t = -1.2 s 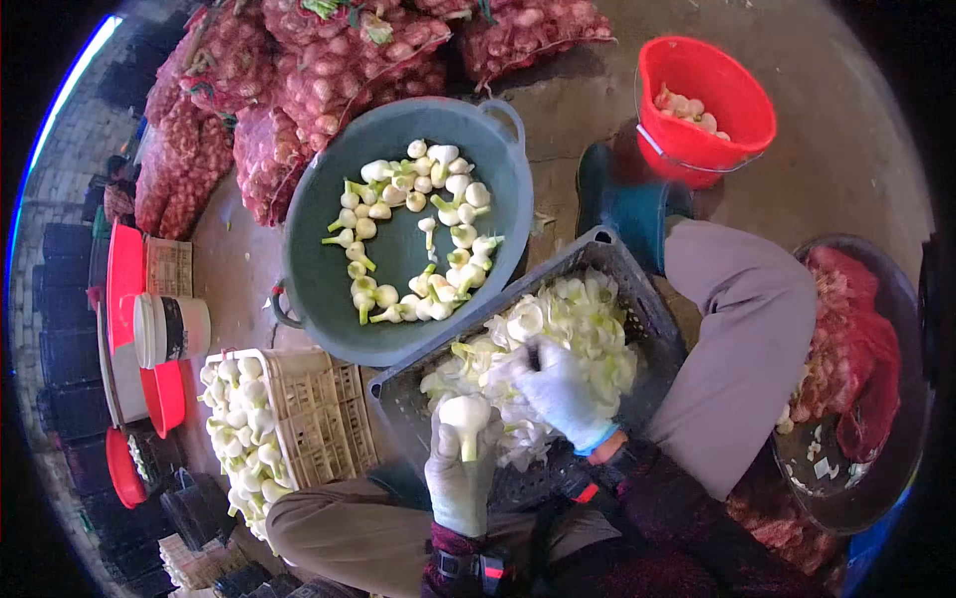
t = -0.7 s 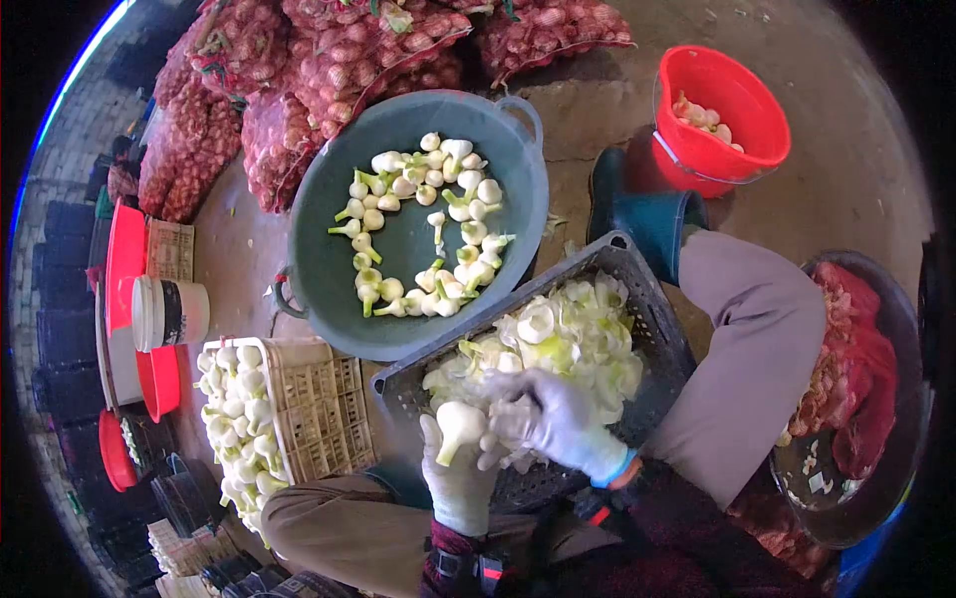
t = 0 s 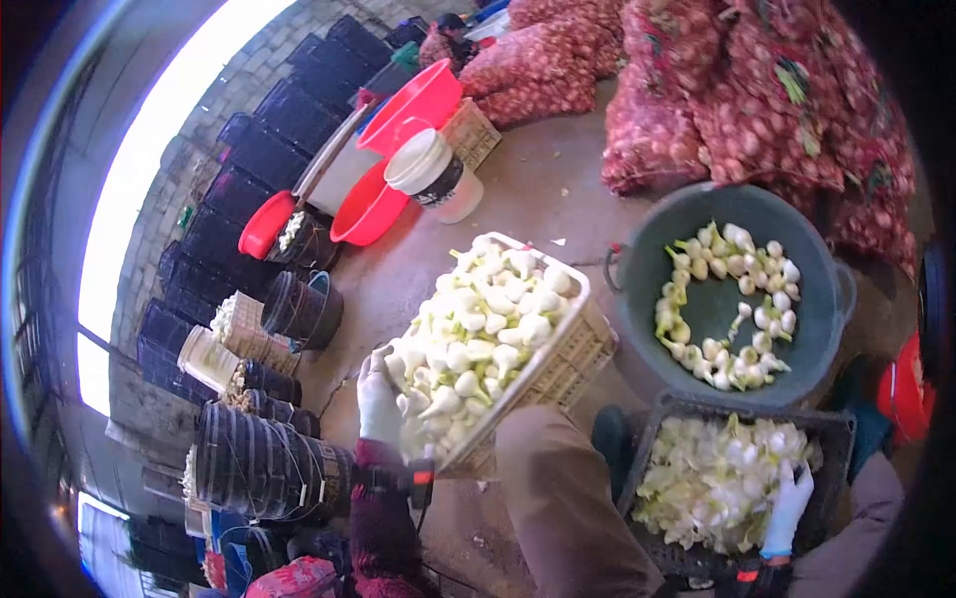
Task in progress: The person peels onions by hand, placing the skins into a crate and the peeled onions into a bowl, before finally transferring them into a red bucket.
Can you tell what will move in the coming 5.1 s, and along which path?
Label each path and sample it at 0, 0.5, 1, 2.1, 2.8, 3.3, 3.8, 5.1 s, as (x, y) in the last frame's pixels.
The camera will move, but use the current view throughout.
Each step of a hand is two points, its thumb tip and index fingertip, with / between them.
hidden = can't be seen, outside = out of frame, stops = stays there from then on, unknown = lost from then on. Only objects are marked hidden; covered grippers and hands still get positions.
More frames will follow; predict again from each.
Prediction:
plump white onion: (738, 236) (738, 236) (738, 236) (710, 471) (710, 485) (731, 461) (722, 474) hidden
left hand: (381, 352)/(394, 344) (399, 299)/(406, 278) (749, 251)/(744, 237) (753, 465)/(737, 470) (740, 473)/(732, 481) (738, 476)/(730, 453) (726, 483)/(735, 476) (376, 343)/(381, 332)
right hand: (786, 460)/(786, 460) (770, 454)/(782, 442) (788, 449)/(783, 444) (735, 503)/(753, 460) (738, 495)/(741, 488) (748, 473)/(748, 475) (766, 484)/(779, 461) (767, 456)/(773, 444)

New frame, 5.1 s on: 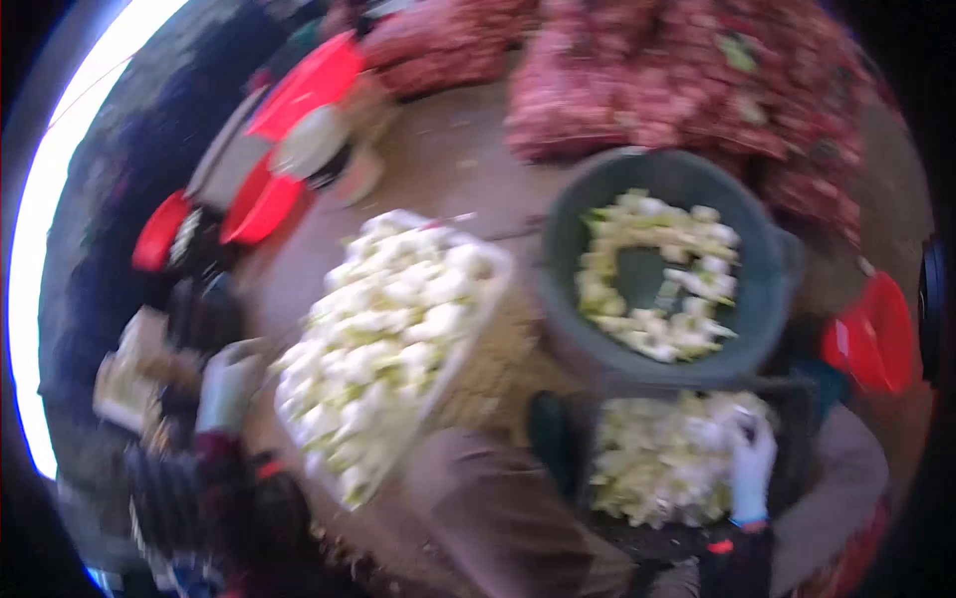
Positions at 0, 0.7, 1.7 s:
small white onion with stem: hidden (660, 206) (713, 466)
left hand: (263, 362)/(269, 347) (648, 218)/(648, 195) (723, 440)/(692, 454)
right hand: (735, 431)/(739, 417) (753, 408)/(744, 413) (699, 487)/(700, 453)

